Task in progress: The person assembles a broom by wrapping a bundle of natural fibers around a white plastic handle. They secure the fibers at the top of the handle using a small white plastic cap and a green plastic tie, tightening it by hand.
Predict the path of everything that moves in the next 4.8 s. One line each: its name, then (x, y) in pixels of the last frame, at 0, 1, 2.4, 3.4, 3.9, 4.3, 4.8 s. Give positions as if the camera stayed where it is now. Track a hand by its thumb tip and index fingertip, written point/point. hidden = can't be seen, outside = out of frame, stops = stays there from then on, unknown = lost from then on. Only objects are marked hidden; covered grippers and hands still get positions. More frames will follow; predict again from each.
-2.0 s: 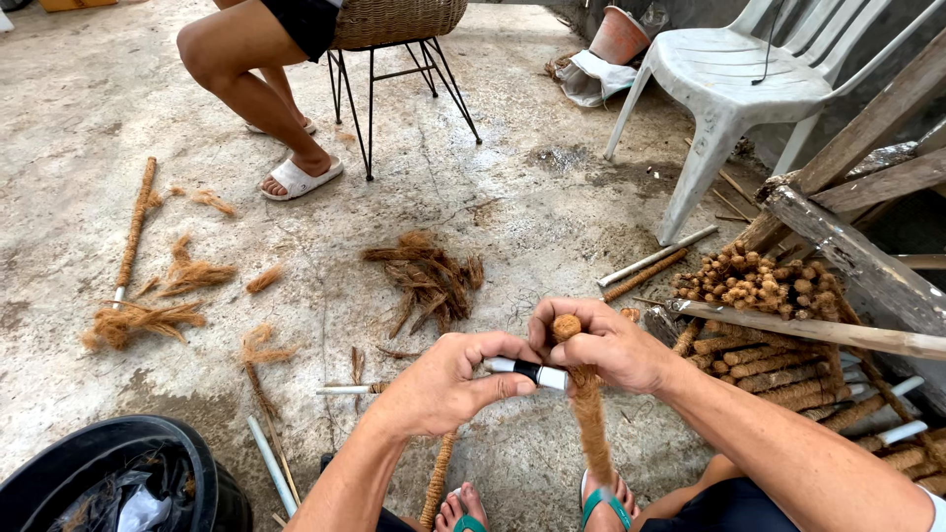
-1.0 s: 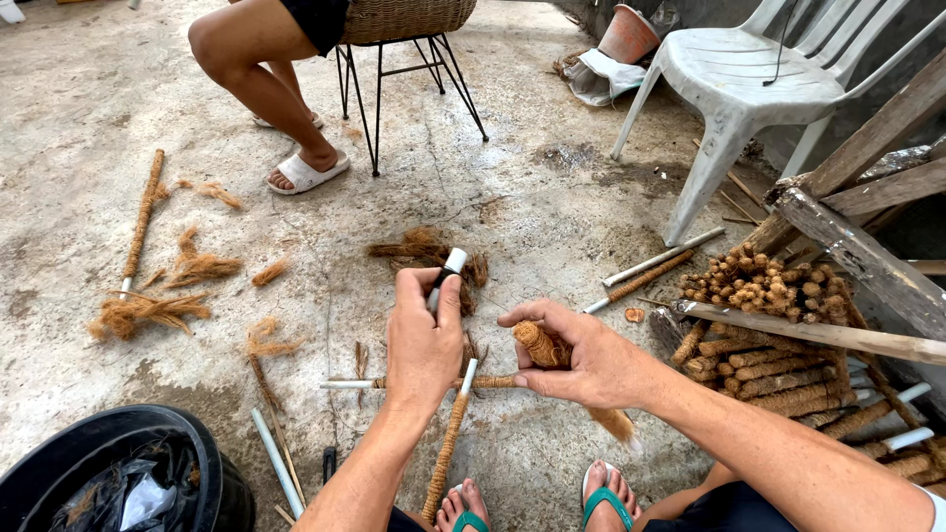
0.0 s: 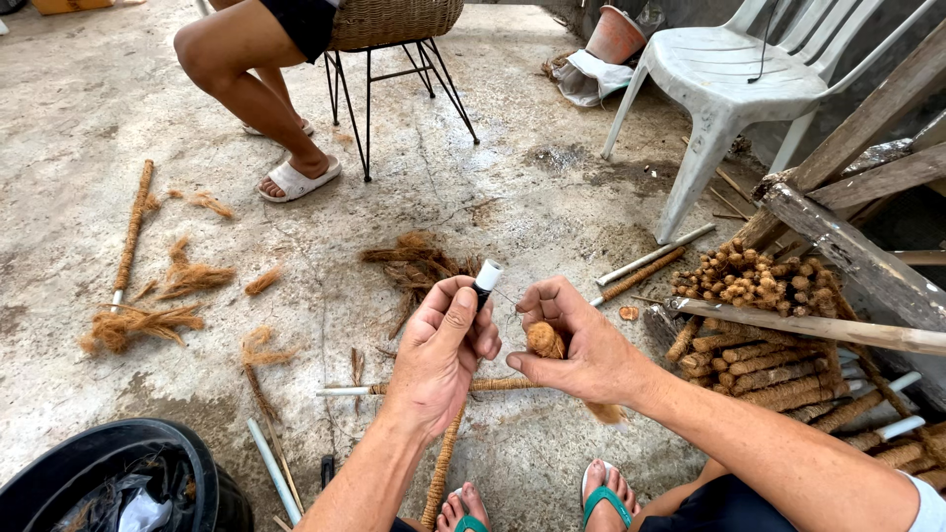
small white tube spool with dark thread: (482, 290) (534, 391) (379, 265) (460, 299) (538, 371) (538, 390) (531, 388)
fuzzy coir-wrapped white pole: (576, 372) (614, 377) hidden (678, 370) hidden hidden hidden
left hand: (464, 293)/(477, 288) (530, 390)/(527, 386) (384, 268)/(377, 266) (469, 315)/(454, 299) (537, 381)/(537, 368) (530, 384)/(527, 377) (526, 379)/(522, 375)
right hand: (516, 363)/(522, 310) (553, 337)/(542, 321) (517, 370)/(507, 363) (549, 418)/(536, 407) (566, 349)/(556, 340) (552, 352)/(543, 344) (541, 360)/(538, 356)

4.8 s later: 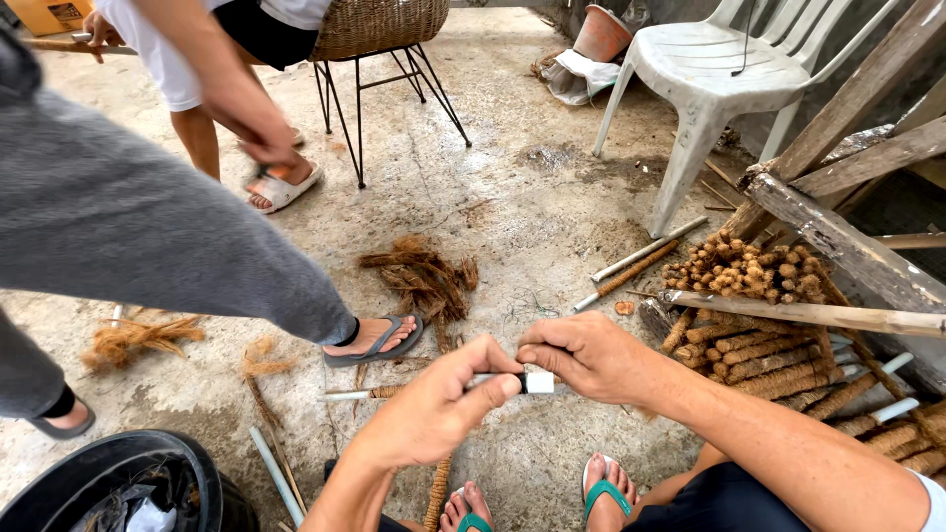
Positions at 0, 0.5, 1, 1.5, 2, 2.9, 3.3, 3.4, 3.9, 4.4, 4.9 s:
small white tube spool with dark thread: (516, 383) (514, 383) (485, 329) (477, 319) (458, 316) (479, 320) (488, 326) (487, 327) (506, 324) (456, 301) (497, 339)
fuzzy coir-wrapped white pole: hidden (625, 403) (585, 412) (598, 386) (641, 355) (692, 356) (721, 369) (724, 373) (712, 385) stops
left hand: (510, 374)/(507, 370) (508, 372)/(504, 367) (492, 339)/(481, 333) (470, 320)/(478, 322) (447, 312)/(455, 311) (474, 319)/(478, 317) (482, 326)/(486, 322) (483, 327)/(487, 323) (495, 319)/(499, 323) (447, 295)/(453, 300) (494, 336)/(489, 339)
right hand: (525, 354)/(523, 351) (521, 347)/(522, 345) (510, 337)/(506, 339) (538, 294)/(533, 302) (582, 259)/(581, 271) (697, 323)/(700, 324) (739, 350)/(794, 362) (752, 351)/(819, 363) (570, 358)/(558, 278) (494, 338)/(469, 323) (510, 327)/(503, 319)

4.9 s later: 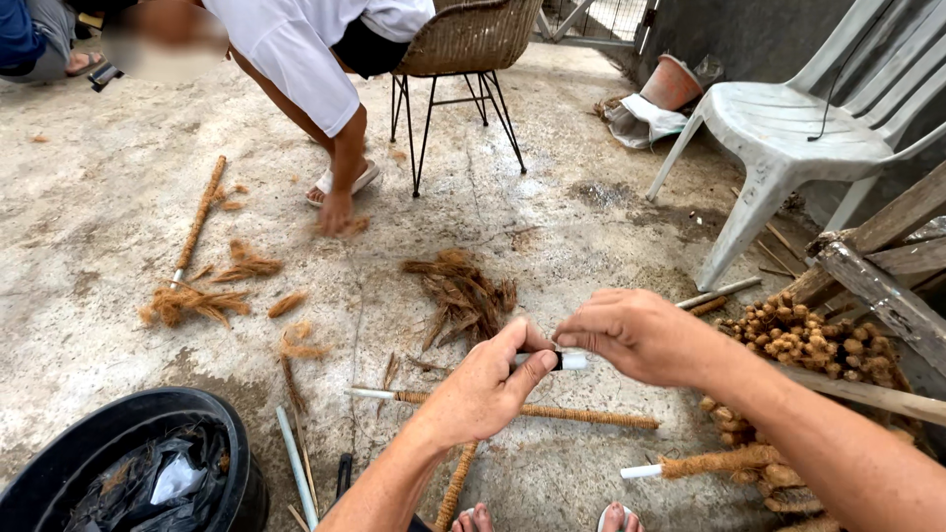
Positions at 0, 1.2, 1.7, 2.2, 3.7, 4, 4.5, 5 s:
small white tube spool with dark thread: (553, 361) (502, 328) (470, 305) (441, 302) (350, 273) (342, 278) (370, 297) (446, 442)
tightly coir-wrapped white pole: (460, 473) (460, 473) (460, 473) (426, 469) (373, 288) (367, 295) (385, 329) (460, 447)
left hand: (551, 357)/(544, 359) (517, 333)/(512, 321) (482, 304)/(474, 301) (450, 302)/(446, 301) (349, 269)/(359, 277) (341, 275)/(351, 285) (375, 294)/(373, 301) (450, 442)/(440, 440)
right hand: (567, 351)/(560, 343) (520, 329)/(543, 330) (481, 421)/(488, 419) (448, 417)/(446, 415) (551, 261)/(539, 279) (640, 195)/(616, 222) (848, 152)/(806, 195) (667, 400)/(660, 436)

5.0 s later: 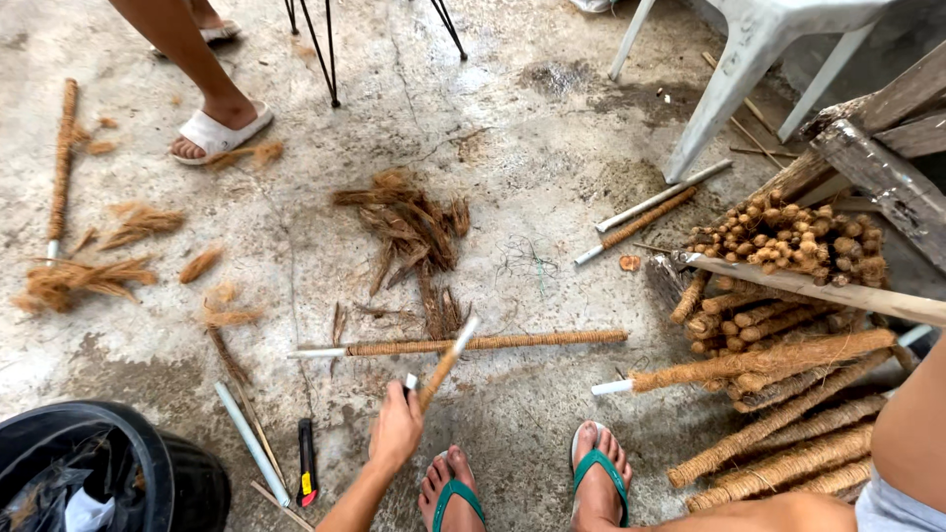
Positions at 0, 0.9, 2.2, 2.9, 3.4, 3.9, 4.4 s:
small white tube spool with dark thread: (409, 392) (389, 233) (372, 229) (324, 233) (360, 247) (376, 254) (387, 244)
tightly coir-wrapped white pole: (426, 393) (431, 496) stops
left hand: (414, 392)/(403, 390) (379, 238)/(400, 234) (370, 229)/(384, 229) (332, 236)/(330, 240) (369, 251)/(362, 251) (383, 256)/(375, 254) (380, 244)/(404, 232)
right hand: (660, 381)/(650, 420) (505, 232)/(500, 254) (485, 226)/(498, 250) (620, 84)/(607, 119) (674, 31)/(644, 71) (613, 89)/(599, 61) (510, 261)/(491, 238)

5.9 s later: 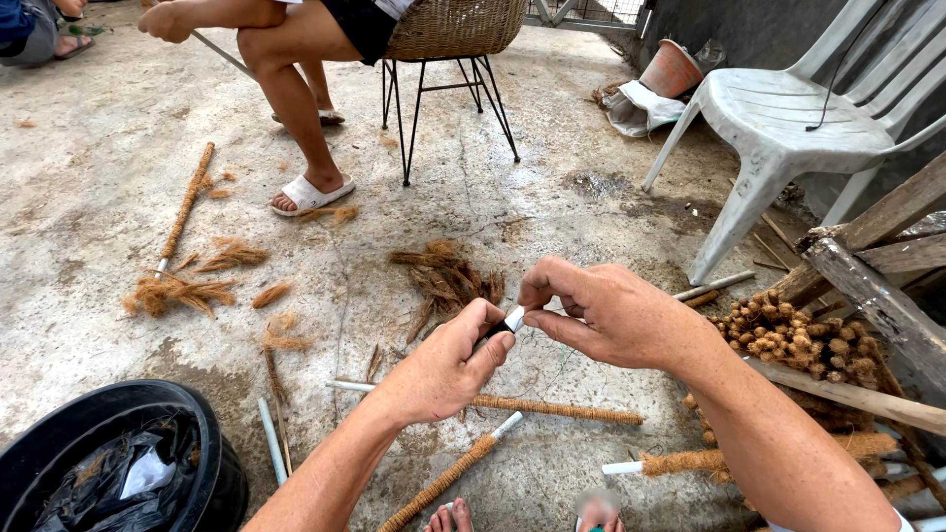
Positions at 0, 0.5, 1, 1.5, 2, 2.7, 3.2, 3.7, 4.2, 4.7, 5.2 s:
small white tube spool with dark thread: (501, 330) (488, 312) (492, 315) (493, 317) (503, 345) (525, 364) (511, 327) (484, 327) (492, 342) (518, 361) (483, 341)
left hand: (512, 338)/(504, 339) (490, 319)/(488, 321) (488, 311)/(502, 316) (497, 323)/(499, 326) (512, 357)/(502, 347) (531, 383)/(502, 357) (513, 348)/(491, 328) (489, 340)/(467, 329) (498, 354)/(478, 338) (520, 377)/(500, 355) (490, 353)/(468, 340)
right hand: (528, 326)/(531, 298) (537, 336)/(534, 312) (526, 339)/(531, 316) (523, 329)/(534, 308) (526, 334)/(531, 312) (531, 316)/(538, 296) (522, 331)/(513, 317) (519, 329)/(503, 319) (528, 320)/(517, 307) (513, 321)/(508, 316) (512, 342)/(501, 332)

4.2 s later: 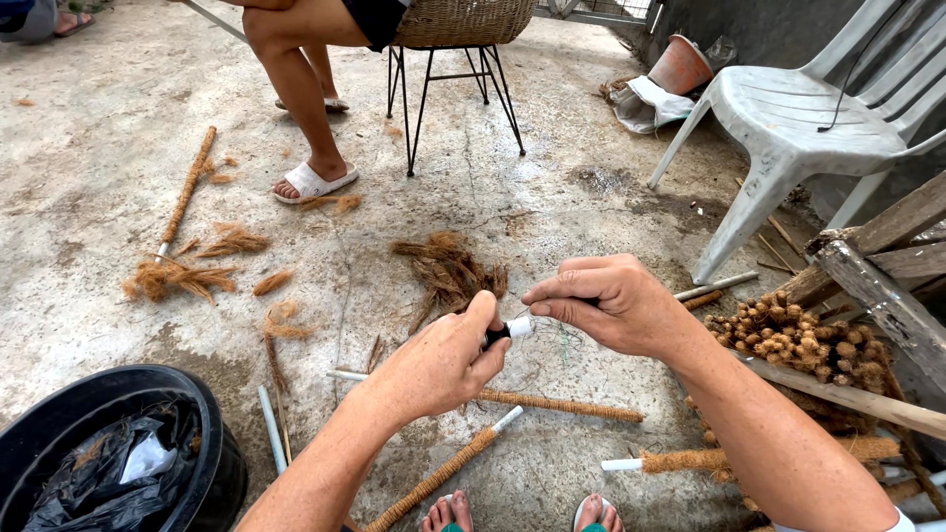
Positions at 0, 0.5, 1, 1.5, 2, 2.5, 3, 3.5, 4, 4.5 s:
small white tube spool with dark thread: (500, 334) (526, 354) (490, 333) (499, 322) (521, 350) (497, 322) (500, 314) (519, 333) (526, 342) (512, 318)
left hand: (506, 347)/(485, 330) (528, 370)/(508, 347) (497, 346)/(476, 332) (505, 342)/(481, 326) (520, 370)/(504, 349) (500, 341)/(480, 334) (506, 335)/(485, 329) (518, 355)/(498, 345) (523, 358)/(502, 352) (504, 339)/(495, 329)
right hand: (538, 313)/(526, 300) (521, 314)/(516, 309) (520, 335)/(509, 324) (520, 354)/(514, 353) (527, 318)/(517, 307) (524, 338)/(514, 333) (523, 349)/(514, 346) (528, 330)/(518, 327) (537, 309)/(529, 305) (534, 358)/(528, 358)

